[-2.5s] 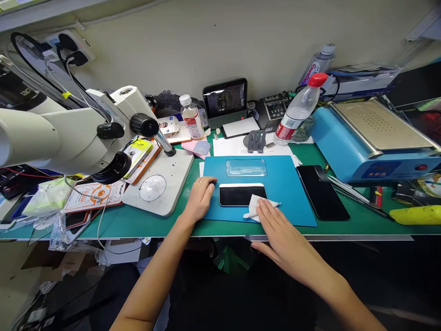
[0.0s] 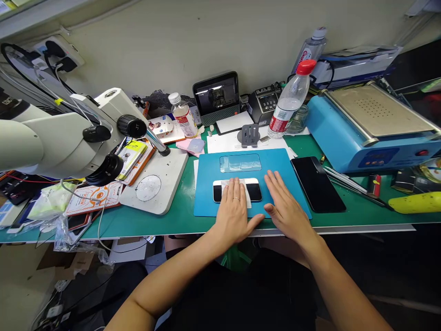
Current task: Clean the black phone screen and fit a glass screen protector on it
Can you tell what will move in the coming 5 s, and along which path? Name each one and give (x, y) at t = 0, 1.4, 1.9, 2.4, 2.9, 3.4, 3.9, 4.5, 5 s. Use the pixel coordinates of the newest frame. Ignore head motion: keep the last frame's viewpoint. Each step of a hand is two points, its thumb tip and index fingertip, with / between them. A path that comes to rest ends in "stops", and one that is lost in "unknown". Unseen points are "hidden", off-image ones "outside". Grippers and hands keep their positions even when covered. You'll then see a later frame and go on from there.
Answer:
white cleaning wipe: (234, 192) (252, 194) (248, 187) (215, 197) (227, 193) (220, 191) (220, 193) (249, 189) (219, 193)
left hand: (265, 214)/(243, 184) (282, 223)/(261, 188) (273, 206)/(253, 177) (235, 211)/(221, 186) (254, 212)/(236, 183) (230, 213)/(229, 181) (235, 212)/(231, 184) (279, 207)/(257, 181) (233, 214)/(230, 184)
right hand: (262, 210)/(264, 173) (268, 202)/(270, 171) (271, 199)/(270, 171) (258, 198)/(264, 173) (253, 204)/(261, 176) (261, 192)/(255, 175) (250, 168)/(258, 177) (252, 171)/(256, 177) (250, 172)/(249, 176)

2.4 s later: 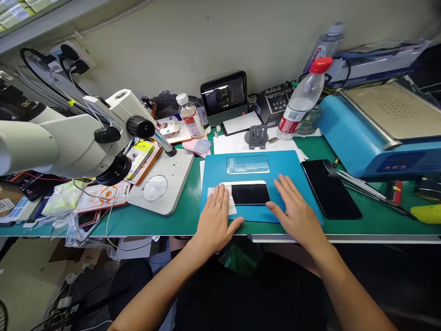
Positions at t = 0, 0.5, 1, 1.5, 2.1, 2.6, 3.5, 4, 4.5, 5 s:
white cleaning wipe: (222, 200) (234, 196) (228, 193) (227, 196) (258, 193) (226, 196) (258, 190) (258, 193) (225, 194) (215, 191)
left hand: (243, 215)/(229, 189) (263, 217)/(243, 186) (237, 216)/(236, 184) (243, 216)/(239, 187) (290, 213)/(265, 184) (240, 218)/(238, 187) (278, 226)/(268, 184) (289, 222)/(268, 186) (246, 215)/(235, 183) (217, 198)/(220, 194)
right hand: (267, 202)/(273, 177) (262, 209)/(270, 180) (271, 197)/(263, 178) (259, 171)/(267, 180) (261, 174)/(265, 180) (258, 175)/(258, 179) (265, 162)/(265, 170) (268, 160)/(266, 167) (264, 161)/(260, 163) (258, 165)/(254, 161)

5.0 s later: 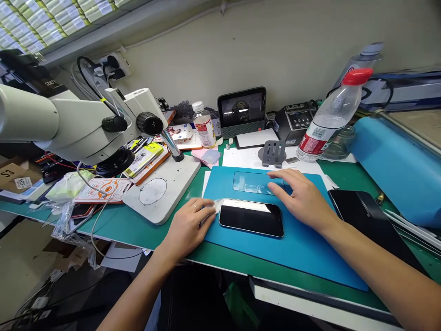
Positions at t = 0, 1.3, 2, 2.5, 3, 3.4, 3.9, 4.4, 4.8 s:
white cleaning wipe: (214, 206) (222, 180) (215, 175) (218, 179) (220, 181) stops
glass screen protector: (258, 183) (258, 170) (239, 187) (253, 184) (253, 192) (252, 206) (259, 210) (256, 215) (256, 215)
left hand: (215, 214)/(220, 210) (232, 177)/(227, 178) (255, 204)/(247, 170) (250, 202)/(246, 168) (250, 210)/(246, 180) (251, 225)/(247, 194) (252, 238)/(249, 187) (232, 238)/(225, 205) (238, 239)/(225, 192)
right hand: (269, 183)/(264, 178) (265, 179)/(263, 165) (255, 199)/(245, 178) (286, 193)/(262, 164) (277, 193)/(262, 186) (269, 229)/(255, 175) (278, 224)/(265, 185) (277, 228)/(261, 188) (278, 227)/(262, 191)

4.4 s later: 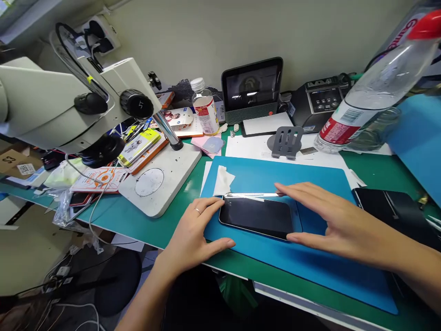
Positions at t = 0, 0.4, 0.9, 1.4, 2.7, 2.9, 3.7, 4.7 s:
left hand: (233, 238)/(226, 201) (239, 240)/(227, 186) (226, 220)/(226, 190) (224, 219)/(226, 192) (224, 219)/(226, 192) (224, 219)/(226, 193) (226, 220)/(229, 204) (225, 220)/(226, 194)
right hand: (286, 232)/(271, 185) (288, 231)/(271, 188) (285, 237)/(267, 194) (283, 242)/(267, 195) (279, 245)/(267, 202) (280, 244)/(267, 202) (281, 247)/(268, 200) (283, 241)/(269, 201)

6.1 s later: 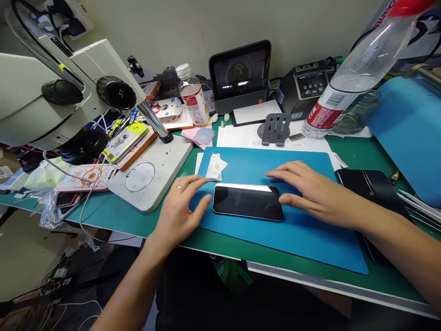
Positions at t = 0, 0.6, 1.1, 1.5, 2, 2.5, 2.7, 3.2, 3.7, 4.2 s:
white cleaning wipe: (216, 166) (206, 165) (222, 209) (223, 207) (221, 211) (228, 209) (241, 204) (248, 205) (240, 197) (236, 203)
left hand: (208, 192)/(209, 177) (202, 174)/(204, 174) (219, 240)/(224, 198) (233, 233)/(231, 188) (236, 243)/(234, 197) (252, 244)/(238, 195) (267, 239)/(246, 190) (284, 247)/(254, 190) (273, 233)/(247, 183) (260, 236)/(241, 188)
right hand: (275, 198)/(261, 176) (275, 195)/(260, 172) (274, 198)/(260, 175) (274, 198)/(259, 175) (273, 200)/(259, 177) (277, 197)/(260, 164) (284, 194)/(263, 163) (288, 193)/(271, 152) (290, 198)/(265, 156) (287, 195)/(263, 158)

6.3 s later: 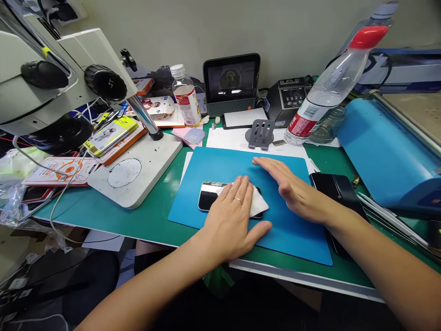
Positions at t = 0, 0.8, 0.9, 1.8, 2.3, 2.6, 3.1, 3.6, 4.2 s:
white cleaning wipe: (248, 201) (235, 206) (245, 201) (232, 204) (232, 204) (239, 201) (239, 203) (240, 198) (234, 199)
left hand: (272, 224)/(252, 185) (260, 231)/(246, 191) (266, 226)/(251, 187) (249, 220)/(243, 190) (247, 221)/(244, 191) (252, 219)/(249, 189) (249, 219)/(248, 190) (244, 209)/(245, 190) (238, 207)/(245, 191)
right hand: (287, 190)/(253, 160) (289, 190)/(253, 159) (289, 189)/(253, 159) (289, 188)/(251, 158) (290, 189)/(252, 158) (293, 186)/(253, 156) (294, 186)/(253, 156) (294, 184)/(255, 155) (297, 182)/(256, 155)

